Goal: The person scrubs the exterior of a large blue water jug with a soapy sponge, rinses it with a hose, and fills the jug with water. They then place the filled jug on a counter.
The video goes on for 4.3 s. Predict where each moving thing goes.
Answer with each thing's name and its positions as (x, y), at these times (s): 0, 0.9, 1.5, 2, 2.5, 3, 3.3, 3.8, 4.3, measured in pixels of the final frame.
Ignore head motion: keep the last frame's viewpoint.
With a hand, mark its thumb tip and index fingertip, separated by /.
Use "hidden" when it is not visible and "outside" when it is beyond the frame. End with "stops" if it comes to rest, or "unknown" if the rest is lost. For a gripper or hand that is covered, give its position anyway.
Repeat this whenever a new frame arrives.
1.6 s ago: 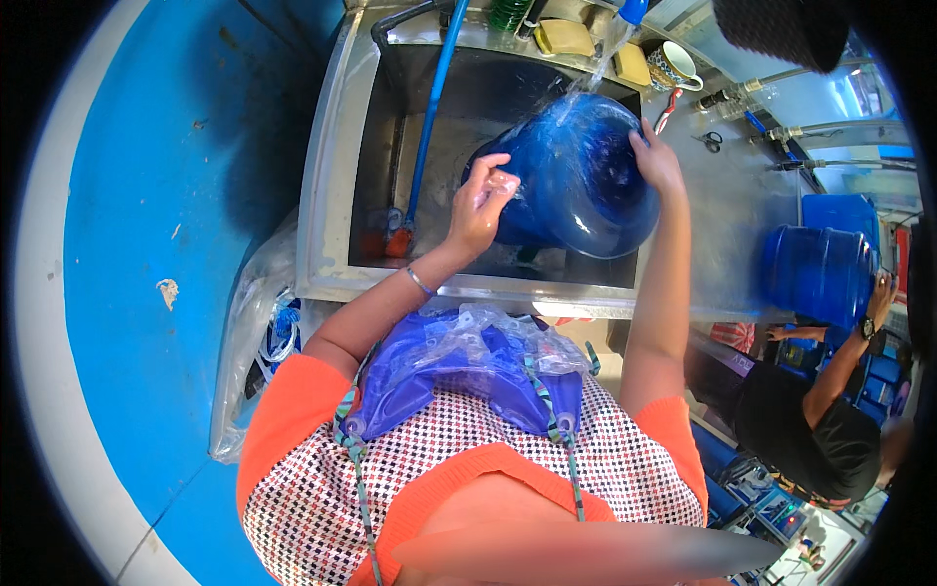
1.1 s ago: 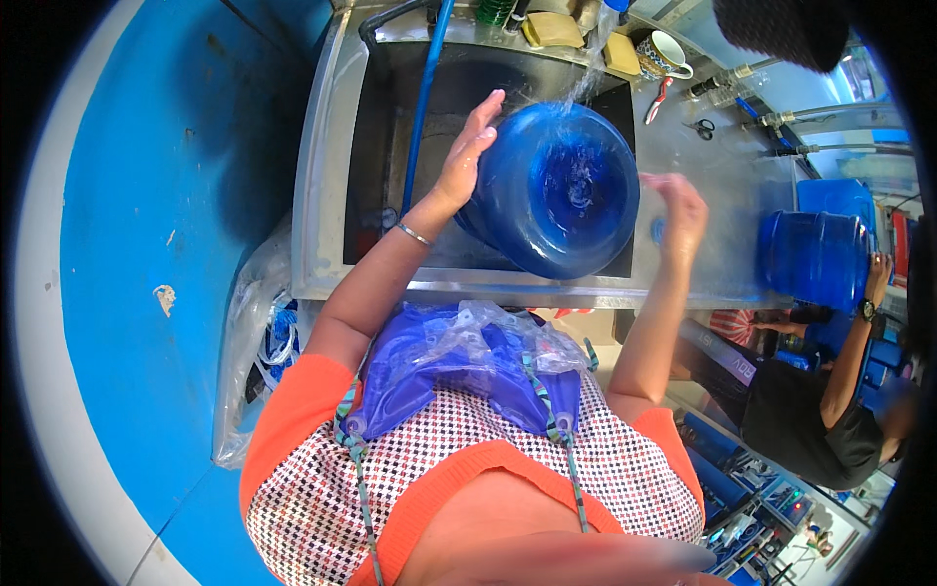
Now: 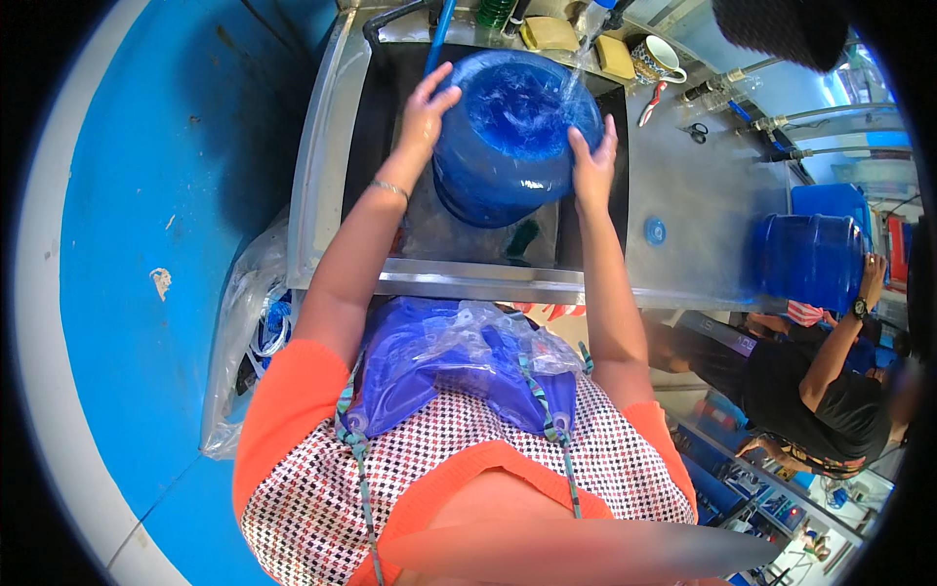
large blue water jug: (509, 139) (555, 179) (452, 141) (559, 133) (513, 174) (491, 140) (456, 156) (465, 143) (474, 147)
blue plastic tap with lever: (603, 4) (603, 4) (603, 4) (603, 4) (603, 4) outside outside stops
left hand: (456, 93)/(454, 71) (507, 114)/(513, 84) (398, 95)/(394, 73) (561, 81)/(532, 50) (473, 152)/(441, 103) (438, 134)/(402, 102) (414, 149)/(387, 118) (416, 141)/(387, 111) (420, 142)/(387, 113)
right hand: (570, 128)/(610, 116) (663, 171)/(661, 174) (494, 164)/(515, 109) (648, 123)/(640, 125) (563, 201)/(609, 175) (618, 7)/outside (300, 0)/outside unknown

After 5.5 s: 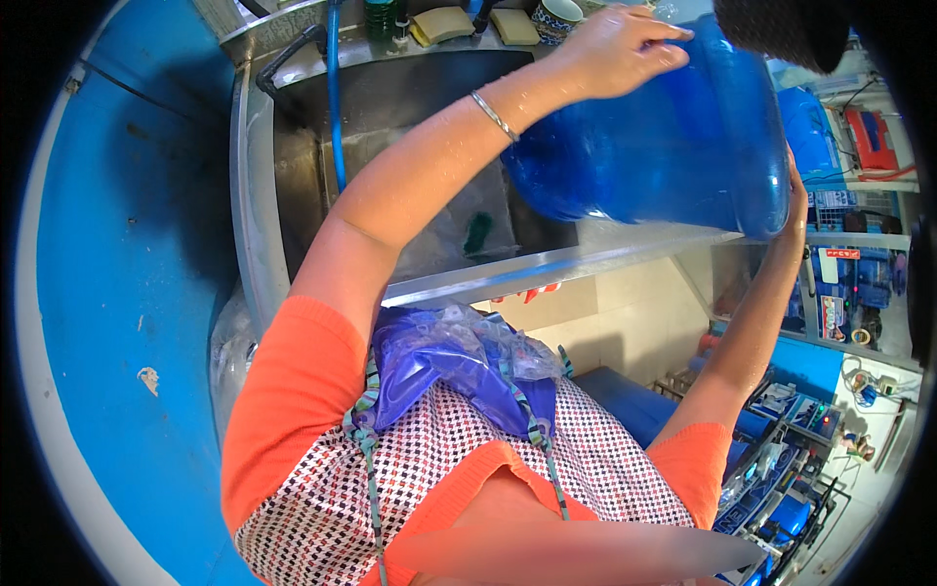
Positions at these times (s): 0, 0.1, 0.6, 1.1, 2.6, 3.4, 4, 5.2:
large blue water jug: (651, 135) (655, 131) (658, 123) (641, 127) (623, 78) (626, 107) (726, 92) (719, 91)
small blue jug cap: (586, 202) (586, 202) (586, 202) (586, 202) (586, 202) (586, 202) (586, 202) (712, 122)
left hand: (671, 71)/(661, 42) (609, 49)/(610, 27) (520, 140)/(532, 149) (537, 141)/(552, 151) (512, 138)/(524, 135) outside (776, 33)/outside (774, 30)/outside
right hand: (786, 154)/(771, 133) (784, 160)/(773, 147) (780, 140)/(769, 134) (781, 96)/(764, 69) unknown

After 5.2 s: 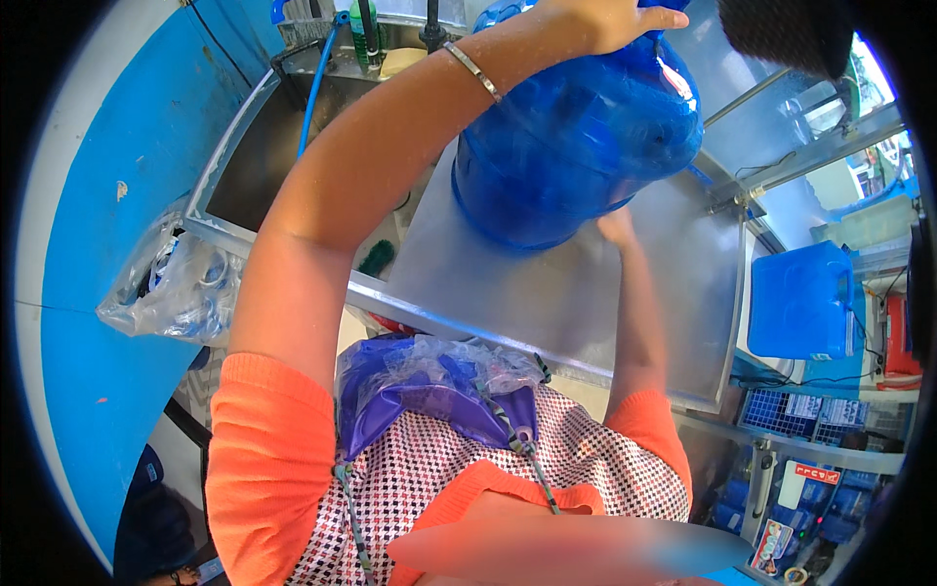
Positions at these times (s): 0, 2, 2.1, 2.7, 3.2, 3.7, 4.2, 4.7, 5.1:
large blue water jug: (574, 132) (556, 144) stops
blue plastic cap seal: hidden (291, 213) (291, 213) (291, 213) (291, 213) (291, 213) (291, 213) (308, 197) (201, 155)
left hand: (675, 27)/outside (235, 192)/(242, 186) (236, 192)/(242, 186) (243, 194)/(248, 188) (218, 205)/(218, 189) (217, 207)/(216, 192) (216, 209)/(217, 193) (213, 210)/(215, 202) (217, 225)/(217, 221)
right hand: (594, 205)/(595, 187) (306, 238)/(315, 220) (307, 237)/(317, 220) (354, 243)/(369, 229) (313, 65)/(337, 41) outside (295, 218)/(295, 207) (306, 194)/(314, 194) (206, 161)/(211, 162)

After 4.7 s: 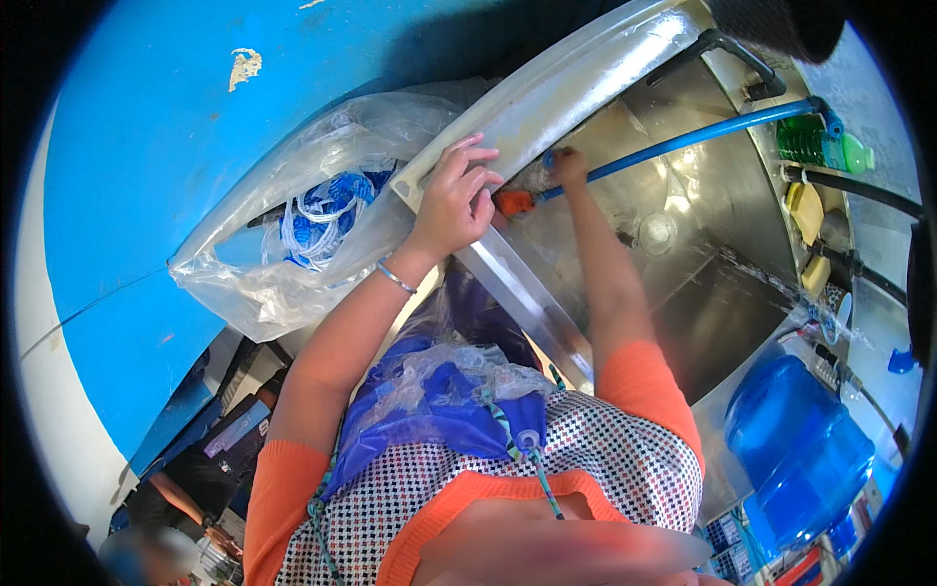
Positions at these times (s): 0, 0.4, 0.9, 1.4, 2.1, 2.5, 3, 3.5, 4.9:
blue plastic cap seal: (550, 161) (534, 105) hidden hidden hidden hidden hidden hidden hidden
left hand: (481, 191)/(493, 183) (482, 226)/(490, 226) (408, 250)/(414, 235) (530, 277)/(539, 275) (517, 230)/(524, 222) (512, 225)/(518, 221) (514, 223)/(519, 219) (523, 234)/(525, 231) (509, 262)/(516, 256)
right hand: (548, 154)/(555, 156) (535, 121)/(539, 126) (376, 209)/(380, 172) (819, 263)/(815, 245) (633, 246)/(638, 240) (632, 243)/(637, 234) (657, 231)/(662, 229) (675, 217)/(677, 214) (635, 167)/(632, 166)

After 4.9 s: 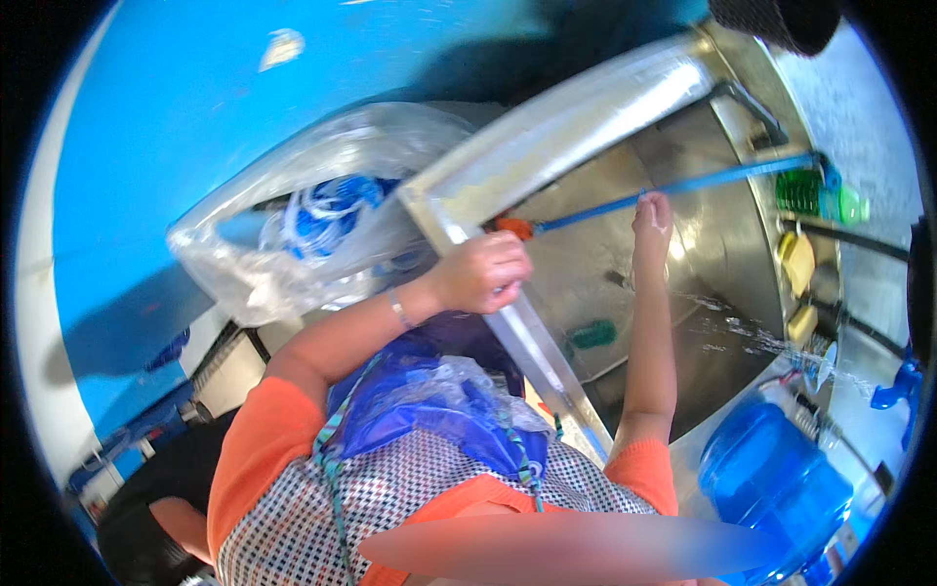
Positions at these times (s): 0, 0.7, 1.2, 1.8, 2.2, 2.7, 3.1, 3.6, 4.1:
left hand: (511, 282)/(518, 278) (469, 313)/(486, 302) (478, 307)/(488, 302) (748, 211)/(750, 241) (637, 219)/(639, 224) (540, 284)/(567, 271) (518, 284)/(544, 267) (520, 299)/(548, 284) (511, 288)/(540, 273)
right hand: (640, 204)/(638, 203) (349, 188)/(354, 183) (605, 180)/(599, 140) unknown

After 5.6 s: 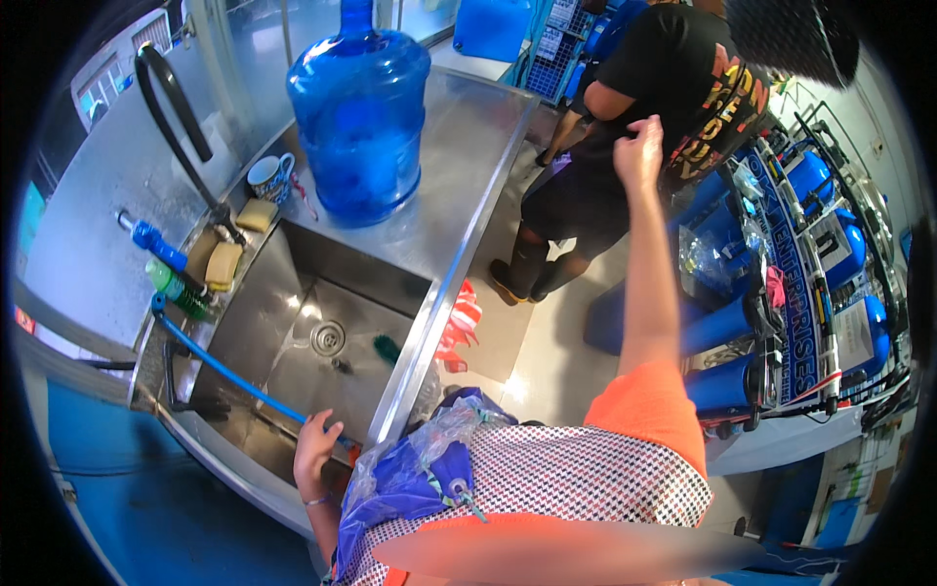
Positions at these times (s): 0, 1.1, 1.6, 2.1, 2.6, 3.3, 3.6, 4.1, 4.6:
left hand: (340, 427)/(327, 412) (383, 358)/(371, 341) (362, 383)/(348, 366) (162, 295)/(135, 280) (163, 193)/(154, 197) (240, 304)/(254, 280) (252, 327)/(266, 306) (329, 392)/(326, 383) (390, 342)/(387, 327)
right hand: (621, 141)/(629, 129) (443, 318)/(429, 311) (419, 353)/(404, 346) (360, 352)/(343, 353) (214, 260)/(208, 268) (170, 330)/(125, 304) (160, 259)/(152, 188) (372, 363)/(343, 344) (502, 362)/(491, 340)

